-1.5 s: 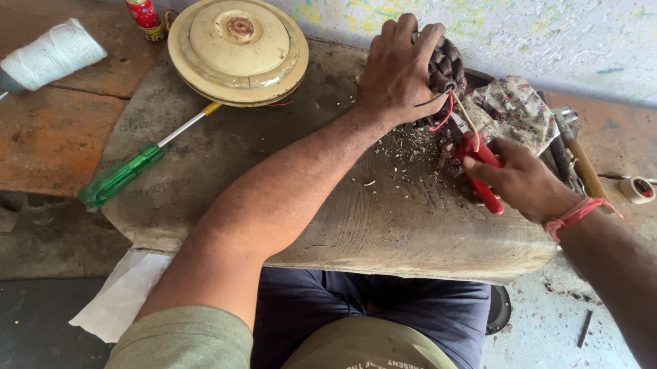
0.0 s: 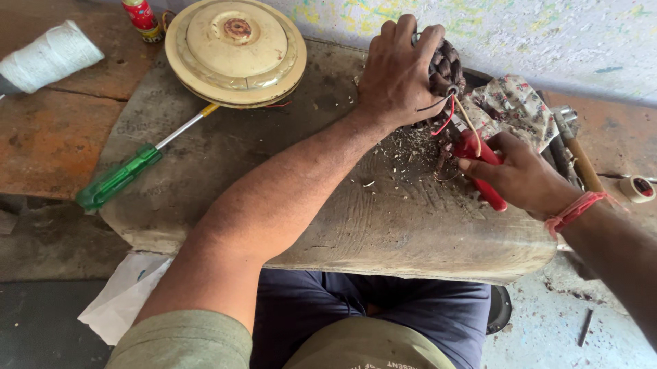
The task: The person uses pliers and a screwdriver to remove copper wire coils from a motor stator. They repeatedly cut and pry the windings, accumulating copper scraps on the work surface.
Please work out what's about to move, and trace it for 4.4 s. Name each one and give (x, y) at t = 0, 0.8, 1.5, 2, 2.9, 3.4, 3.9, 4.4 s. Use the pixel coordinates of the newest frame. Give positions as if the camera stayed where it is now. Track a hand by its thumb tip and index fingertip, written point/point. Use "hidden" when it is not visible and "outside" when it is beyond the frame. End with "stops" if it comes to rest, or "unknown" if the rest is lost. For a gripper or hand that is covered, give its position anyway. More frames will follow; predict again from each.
motor stator with copper windings: (439, 74) (447, 71) (444, 76) (447, 77) (440, 71) (452, 68) (445, 72) (441, 75)
left hand: (443, 84)/(435, 29) (462, 74)/(446, 27) (447, 89)/(442, 27) (456, 89)/(447, 38) (442, 86)/(435, 30) (465, 73)/(452, 23) (438, 90)/(440, 26) (442, 90)/(438, 30)
right hand: (464, 162)/(471, 158) (456, 179)/(460, 174) (461, 181)/(474, 174) (479, 159)/(478, 155) (472, 172)/(472, 174) (462, 178)/(476, 186) (472, 176)/(477, 173) (460, 177)/(477, 180)

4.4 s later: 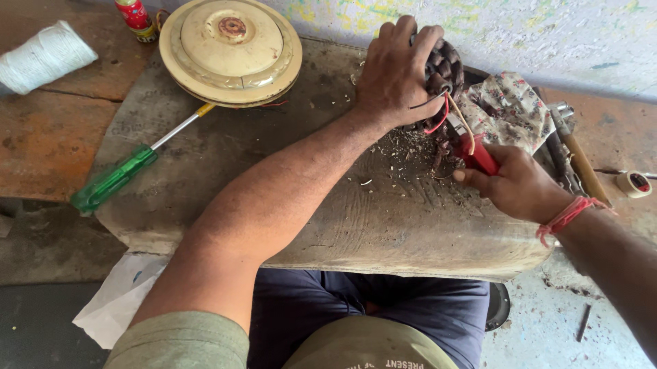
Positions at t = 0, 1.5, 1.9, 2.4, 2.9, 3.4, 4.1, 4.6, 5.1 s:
motor stator with copper windings: (438, 75) (441, 71) (445, 75) (439, 73) (443, 68) (441, 72) (417, 98) stops
red-handled pliers: (474, 154) (472, 154) (476, 160) (467, 152) (470, 145) (467, 154) (505, 161) (555, 125) (555, 125)
green-handled screwdriver: hidden hidden hidden hidden hidden hidden (463, 125) (461, 118) (482, 53)
left hand: (439, 89)/(435, 30) (437, 85)/(437, 25) (447, 84)/(446, 37) (440, 85)/(434, 32) (447, 80)/(439, 22) (446, 70)/(436, 32) (422, 68)/(417, 49) (417, 71)/(419, 49) (414, 67)/(400, 64)
right hand: (458, 176)/(475, 179) (460, 174)/(487, 163) (475, 164)/(476, 155) (457, 173)/(472, 179) (455, 160)/(487, 158) (452, 179)/(464, 169) (508, 161)/(490, 180) (463, 113)/(468, 115) (484, 78)/(484, 63)

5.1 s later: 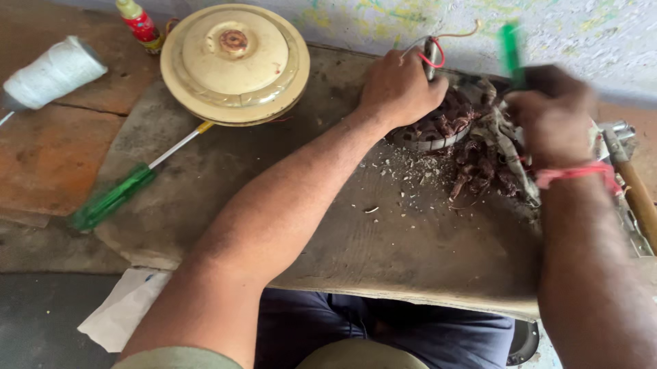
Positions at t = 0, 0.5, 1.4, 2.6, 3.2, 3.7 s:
motor stator with copper windings: (433, 116) (423, 104) (417, 107) (404, 136) stops
red-handled pliers: (606, 177) (606, 177) (606, 177) hidden hidden (536, 169)
green-handled screwdriver: (514, 70) (590, 102) (574, 131) hidden hidden hidden
floral cloth rag: (513, 144) (513, 144) (513, 144) (519, 143) (528, 130) (531, 134)
left hand: (436, 81)/(421, 76) (419, 67)/(407, 82) (418, 64)/(408, 81) (424, 108)/(413, 95) stops
right hand: (516, 97)/(517, 79) (584, 116)/(613, 106) (540, 125)/(545, 120) (501, 121)/(516, 101) (506, 139)/(544, 142) (540, 181)/(559, 180)

